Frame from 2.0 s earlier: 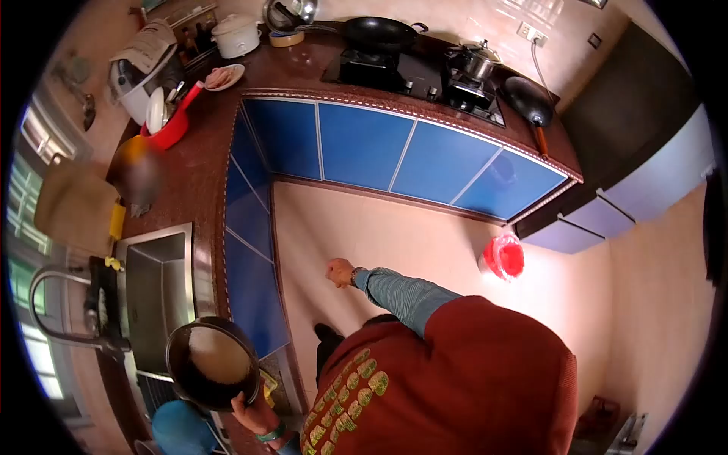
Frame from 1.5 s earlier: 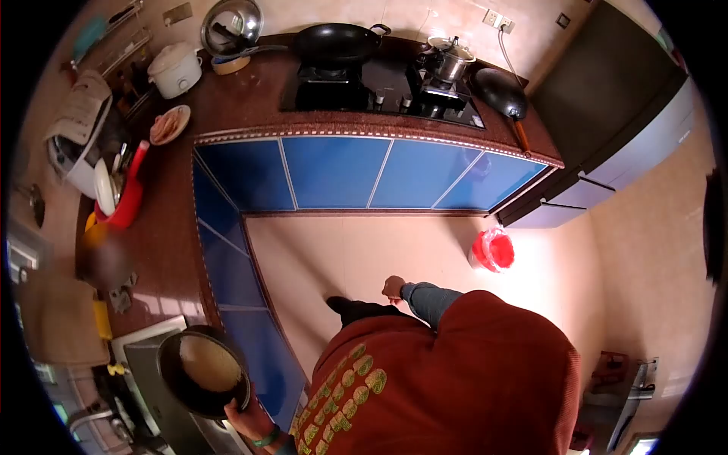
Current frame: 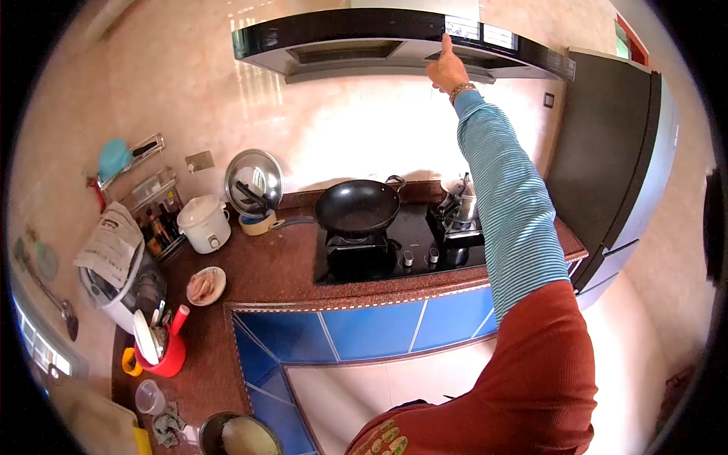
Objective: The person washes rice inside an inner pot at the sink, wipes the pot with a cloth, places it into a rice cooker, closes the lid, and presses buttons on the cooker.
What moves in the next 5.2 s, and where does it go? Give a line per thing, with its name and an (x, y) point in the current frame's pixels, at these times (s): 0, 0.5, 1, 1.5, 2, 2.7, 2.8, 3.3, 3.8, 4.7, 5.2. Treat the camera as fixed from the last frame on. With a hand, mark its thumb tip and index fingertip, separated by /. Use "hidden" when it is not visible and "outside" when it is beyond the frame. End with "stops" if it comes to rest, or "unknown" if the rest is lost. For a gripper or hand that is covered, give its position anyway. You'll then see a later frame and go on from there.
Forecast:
dark inner pot with rice: (246, 454) (245, 433) outside hidden hidden hidden hidden outside outside outside outside

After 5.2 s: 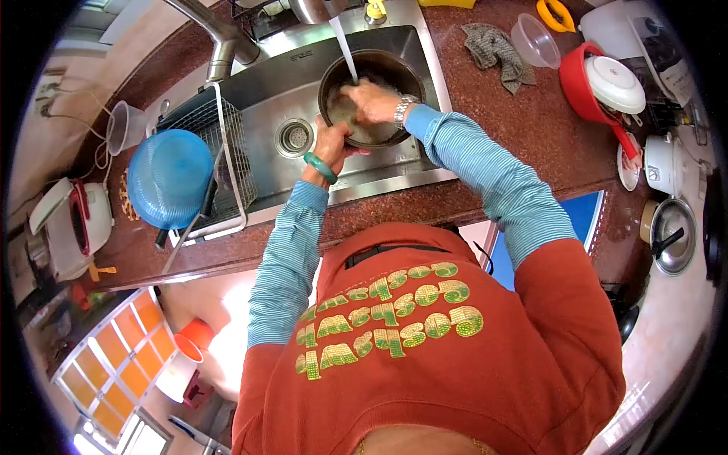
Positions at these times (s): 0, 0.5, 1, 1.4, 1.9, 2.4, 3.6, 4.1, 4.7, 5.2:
left hand: (352, 127)/(341, 114) (351, 127)/(353, 112) (348, 127)/(352, 116) (350, 125)/(355, 113) (351, 124)/(357, 115) (351, 126)/(343, 115) (353, 122)/(349, 113) (351, 125)/(338, 115) stops
right hand: (354, 114)/(348, 99) (363, 131)/(354, 125) (366, 121)/(363, 112) (351, 130)/(346, 123) (366, 127)/(365, 112) (362, 113)/(357, 99) (357, 113)/(349, 109) (351, 128)/(345, 126) (367, 126)/(352, 116) (374, 104)/(363, 89)

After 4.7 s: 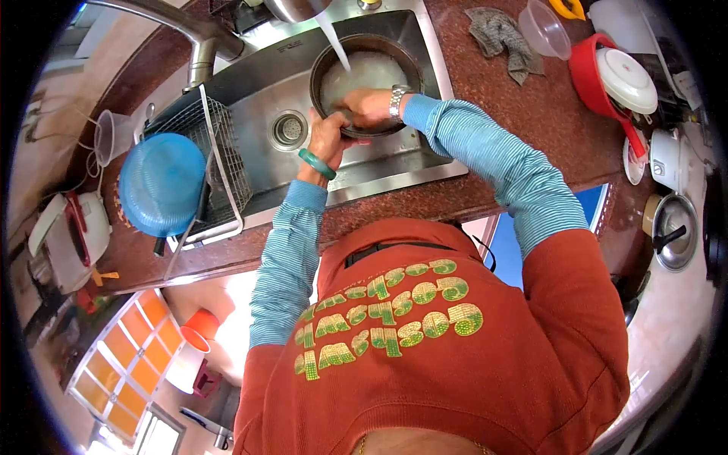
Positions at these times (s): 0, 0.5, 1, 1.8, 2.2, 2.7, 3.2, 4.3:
dark inner pot with rice: (365, 85) (361, 85) (365, 80) (354, 69) (360, 65) (362, 66) (361, 66) (369, 84)
left hand: (346, 118)/(333, 108) (344, 118)/(330, 106) (345, 113)/(331, 104) (336, 103)/(343, 96) (341, 101)/(342, 91) (345, 101)/(348, 92) (340, 101)/(342, 90) (350, 117)/(350, 103)
right hand: (364, 119)/(347, 108) (371, 98)/(358, 83) (372, 92)/(361, 81) (407, 135)/(412, 130) (408, 153)/(406, 144) (405, 158)/(407, 149) (404, 160)/(403, 154) (368, 112)/(364, 103)

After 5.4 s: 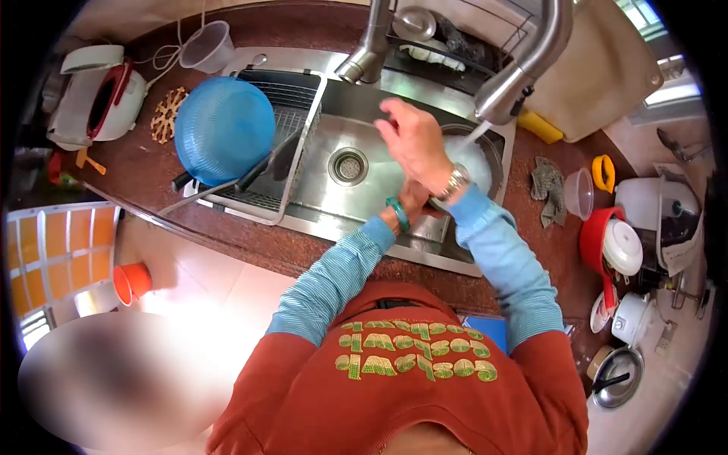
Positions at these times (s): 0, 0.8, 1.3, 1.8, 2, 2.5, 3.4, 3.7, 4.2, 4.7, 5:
dark inner pot with rice: (464, 167) (412, 164) (420, 185) (412, 190) (409, 189) (408, 190) (409, 187) (409, 183) (405, 178) (405, 173) (401, 169)
left hand: (434, 171)/(440, 169) (392, 187)/(376, 174) (404, 210)/(405, 202) (404, 218)/(414, 208) (401, 218)/(409, 207) (402, 216)/(412, 208) (402, 212)/(414, 207) (402, 209)/(415, 205) (400, 205)/(415, 200) stops
right hand: (382, 122)/(386, 110) (476, 163)/(471, 161) (463, 182)/(467, 175) (451, 170)/(453, 156) (447, 167)/(447, 151) (446, 165)/(443, 146) (445, 161)/(442, 143) (444, 158)/(441, 139) (435, 148)/(432, 129) (427, 142)/(424, 123) (419, 138)/(416, 121)

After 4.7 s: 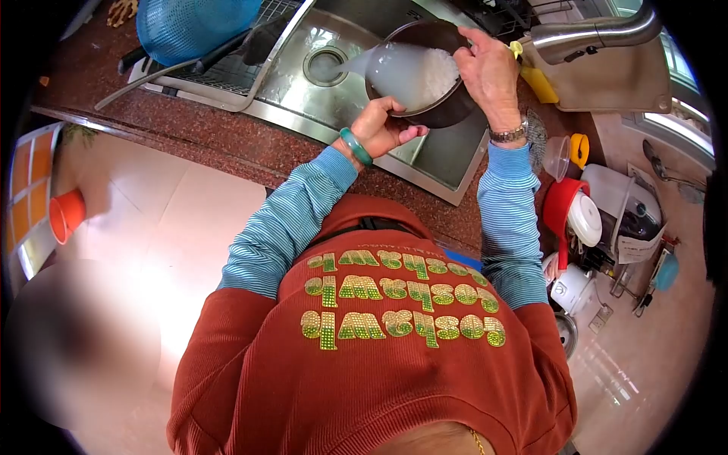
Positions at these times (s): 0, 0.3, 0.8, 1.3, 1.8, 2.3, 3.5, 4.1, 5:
dark inner pot with rice: (421, 74) (418, 69) (415, 63) (411, 58) (407, 55) (405, 53) (465, 67) (454, 82) (457, 101)
left hand: (401, 106)/(416, 105) (400, 103)/(416, 105) (393, 100)/(415, 105) (392, 96)/(414, 101) (389, 94)/(414, 100) (388, 95)/(415, 99) (430, 81)/(409, 70) (426, 91)/(411, 76) (427, 104)/(426, 92)
right hand: (462, 49)/(461, 32) (458, 42)/(456, 26) (448, 30)/(447, 10) (438, 23)/(435, 3) (431, 16)/(429, 1) (429, 14)/(426, 0) outside (456, 87)/(460, 75) (424, 110)/(419, 99)

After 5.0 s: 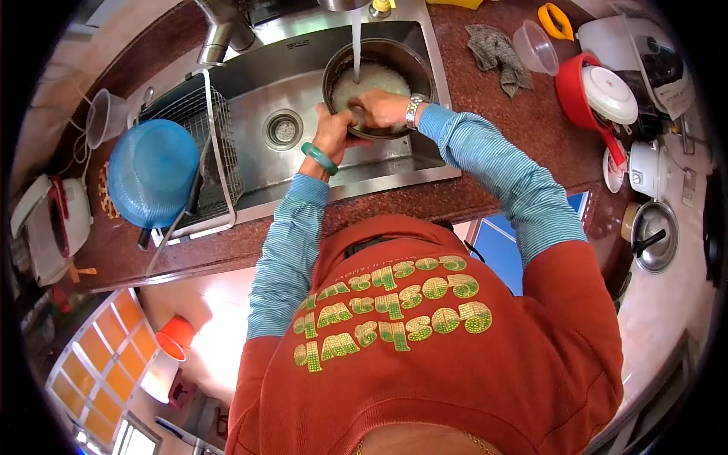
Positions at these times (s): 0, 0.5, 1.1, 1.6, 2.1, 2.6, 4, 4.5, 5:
dark inner pot with rice: (378, 89) (374, 93) (373, 94) (378, 96) (375, 93) (369, 95) (359, 88) (370, 76) (359, 88)
left hand: (352, 117)/(349, 103) (349, 122)/(353, 115) (347, 120)/(353, 114) (352, 124)/(357, 116) (350, 123)/(359, 119) (344, 124)/(351, 118) (340, 114)/(324, 113) (348, 101)/(333, 103) (342, 101)/(324, 110)
right hand: (364, 116)/(355, 109) (370, 108)/(367, 97) (376, 118)/(367, 104) (365, 111)/(357, 96) (346, 90)/(346, 86) (364, 100)/(355, 92) (343, 111)/(338, 104) (350, 112)/(344, 104) (353, 94)/(346, 84)

